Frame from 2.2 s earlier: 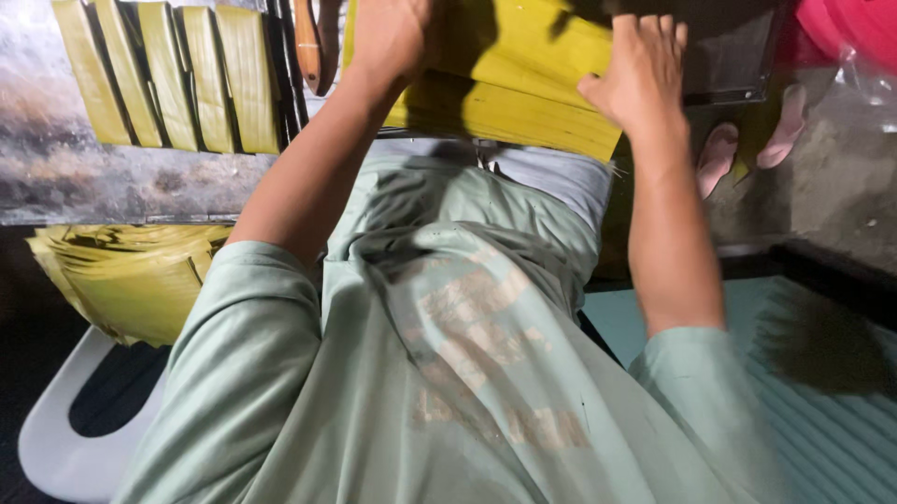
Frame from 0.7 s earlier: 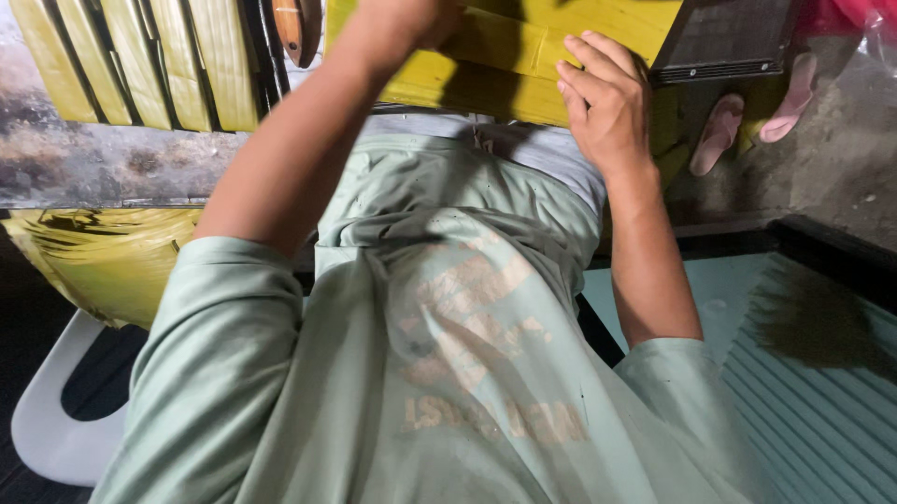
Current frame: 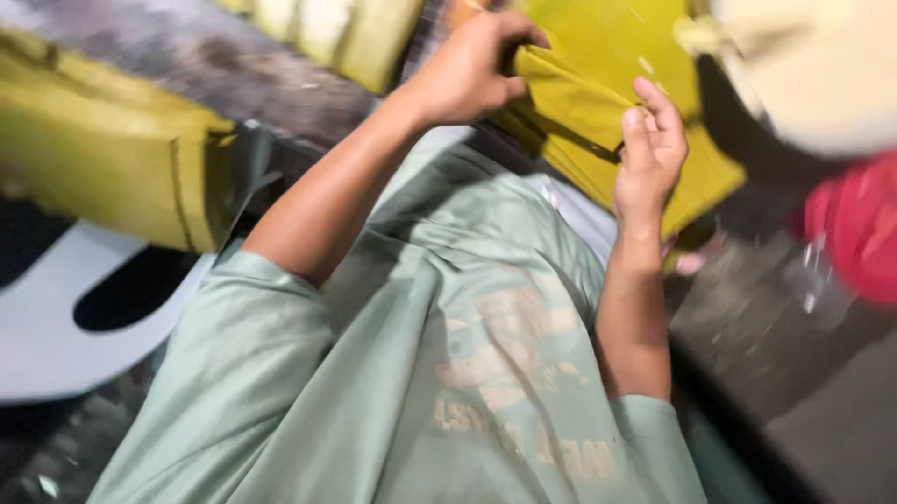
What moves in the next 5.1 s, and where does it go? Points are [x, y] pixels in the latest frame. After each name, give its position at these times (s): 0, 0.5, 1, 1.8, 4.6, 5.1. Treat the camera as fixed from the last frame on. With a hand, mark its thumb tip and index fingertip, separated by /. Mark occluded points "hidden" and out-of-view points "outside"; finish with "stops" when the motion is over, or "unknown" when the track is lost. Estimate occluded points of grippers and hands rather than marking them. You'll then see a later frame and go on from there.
banana leaf wrapper: [575, 105] outside outside outside stops
banana leaf wrapper: [645, 70] [645, 70] [645, 70] [645, 70] [639, 169] [600, 114]
wooden-handled brush: [460, 11] [460, 11] [460, 11] [535, 22] [535, 55] [535, 55]
left hand: [517, 82]/[536, 38] outside outside [549, 33]/outside [611, 144]/[614, 119] unknown

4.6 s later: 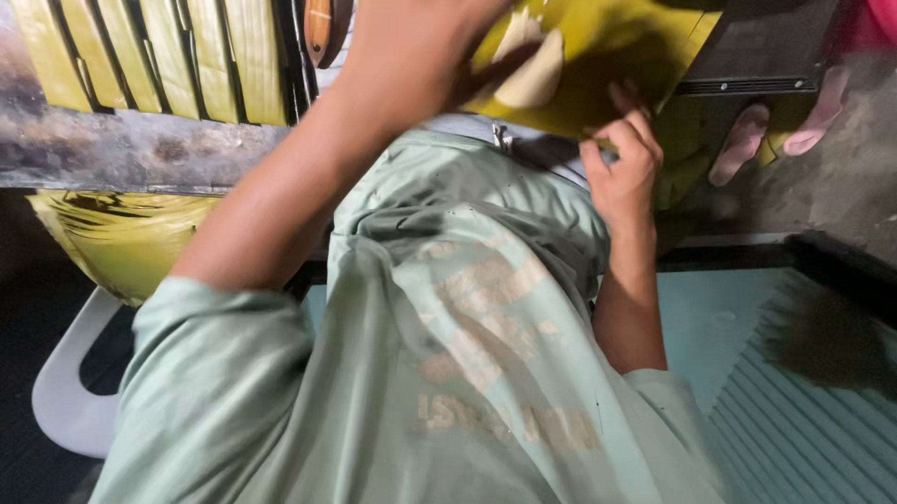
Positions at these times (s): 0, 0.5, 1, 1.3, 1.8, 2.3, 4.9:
banana leaf wrapper: [589, 63] [531, 21] [525, 27] [502, 38] [531, 36] [533, 33] [174, 169]
wooden-handled brush: [318, 25] [318, 25] [318, 25] [318, 25] [318, 25] [318, 25] [454, 45]
right hand: [589, 138]/[596, 134] [624, 45]/[637, 13] [610, 84]/[604, 60] [593, 85]/[627, 68] [588, 87]/[586, 67] [582, 84]/[578, 65] [549, 135]/[557, 128]

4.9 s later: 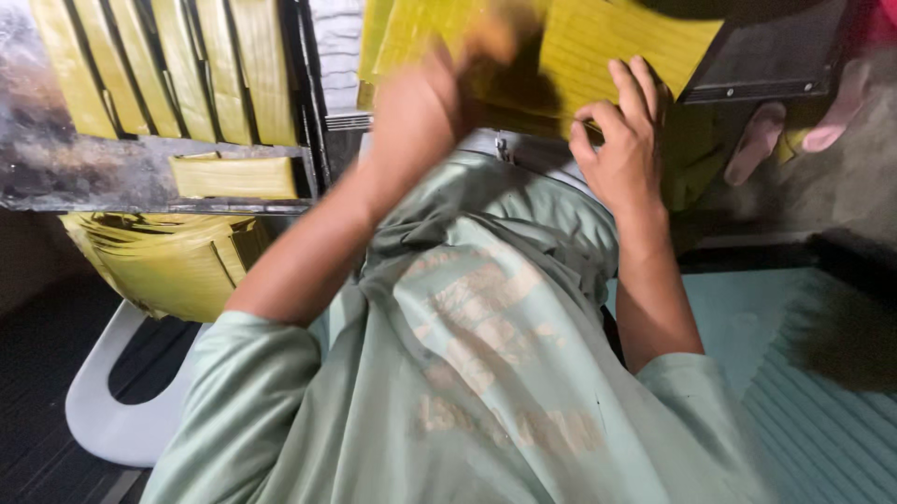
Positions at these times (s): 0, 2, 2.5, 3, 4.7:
banana leaf wrapper: [561, 49] [561, 49] [582, 54] [538, 28] [532, 52]
wooden-handled brush: [488, 39] [315, 11] stops
left hand: [455, 85]/[441, 55] [437, 65]/[414, 67] [482, 74]/[482, 17] outside [518, 20]/[507, 21]
right hand: [579, 129]/[586, 122] [590, 121]/[596, 109] [591, 139]/[596, 132] [617, 67]/[641, 19] [581, 92]/[577, 75]

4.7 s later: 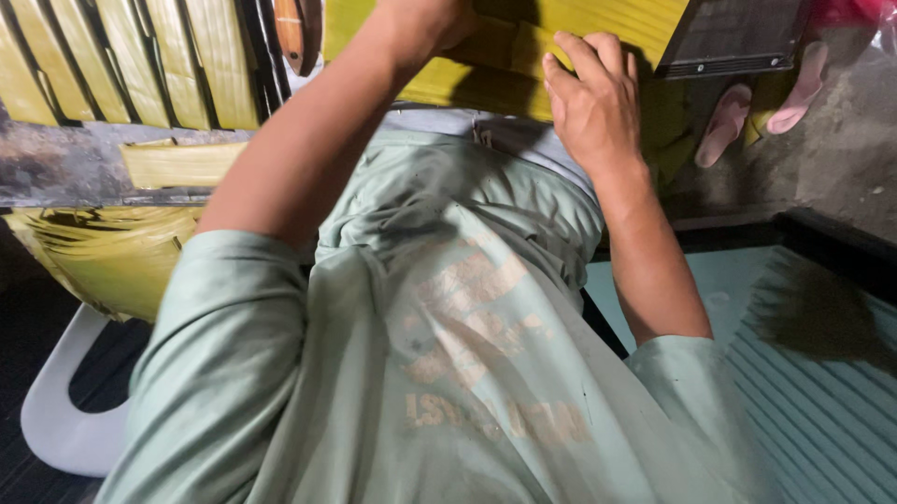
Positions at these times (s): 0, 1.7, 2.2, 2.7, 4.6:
banana leaf wrapper: [505, 45] hidden outside stops
wooden-handled brush: [290, 31] [290, 31] [292, 20] [295, 7] [155, 26]
right hand: [554, 85]/[549, 67] [506, 107]/[518, 72] [482, 114]/[480, 87] [480, 128]/[482, 92] [490, 115]/[492, 116]

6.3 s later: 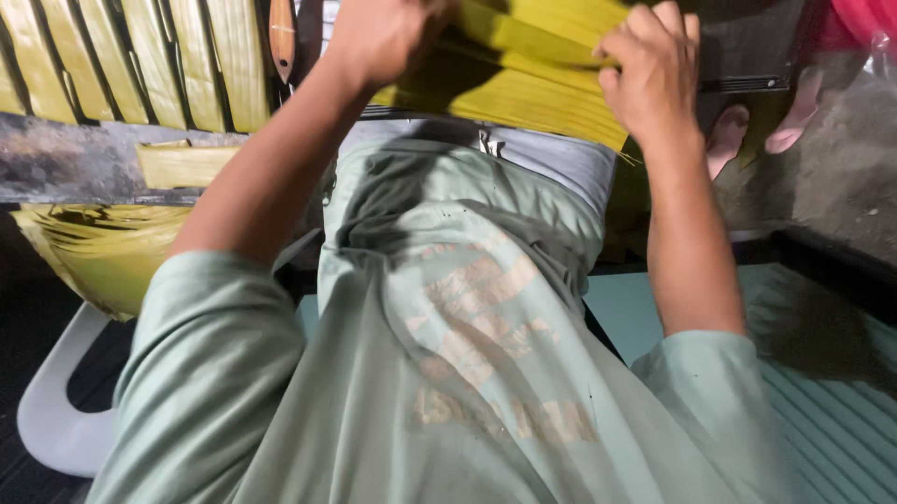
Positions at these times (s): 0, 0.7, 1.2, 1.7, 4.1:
banana leaf wrapper: [526, 31] [482, 58] [516, 53] [526, 55] outside
left hand: [433, 26]/[432, 17] [552, 143]/[532, 63] unknown
right hand: [619, 74]/[607, 61] [578, 101]/[580, 77] [569, 91]/[568, 69] [567, 100]/[567, 78] [527, 127]/[530, 115]

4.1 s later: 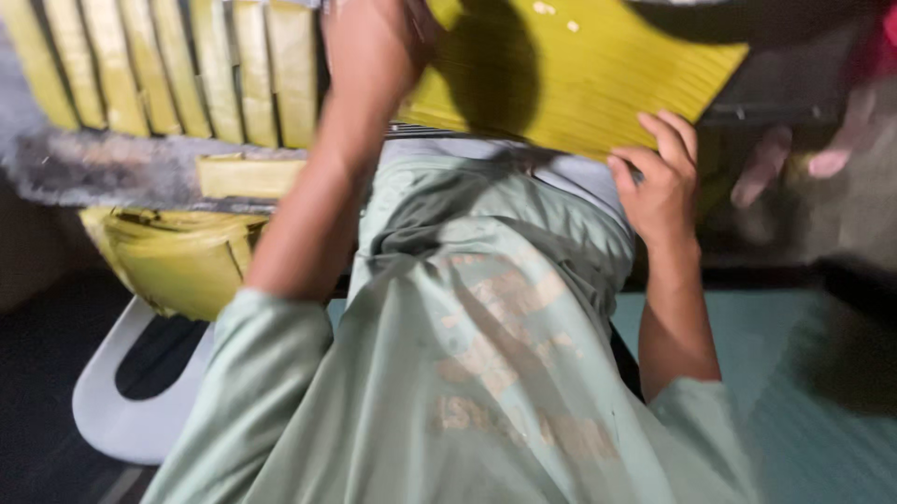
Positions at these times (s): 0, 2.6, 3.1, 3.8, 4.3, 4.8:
banana leaf wrapper: [575, 73] [617, 83] [564, 54] [569, 76] [568, 86] [562, 83]
right hand: [615, 164]/[620, 153] [626, 164]/[634, 159] [658, 91]/[672, 67] [631, 123]/[644, 92] [620, 128]/[624, 103] [618, 127]/[618, 103]

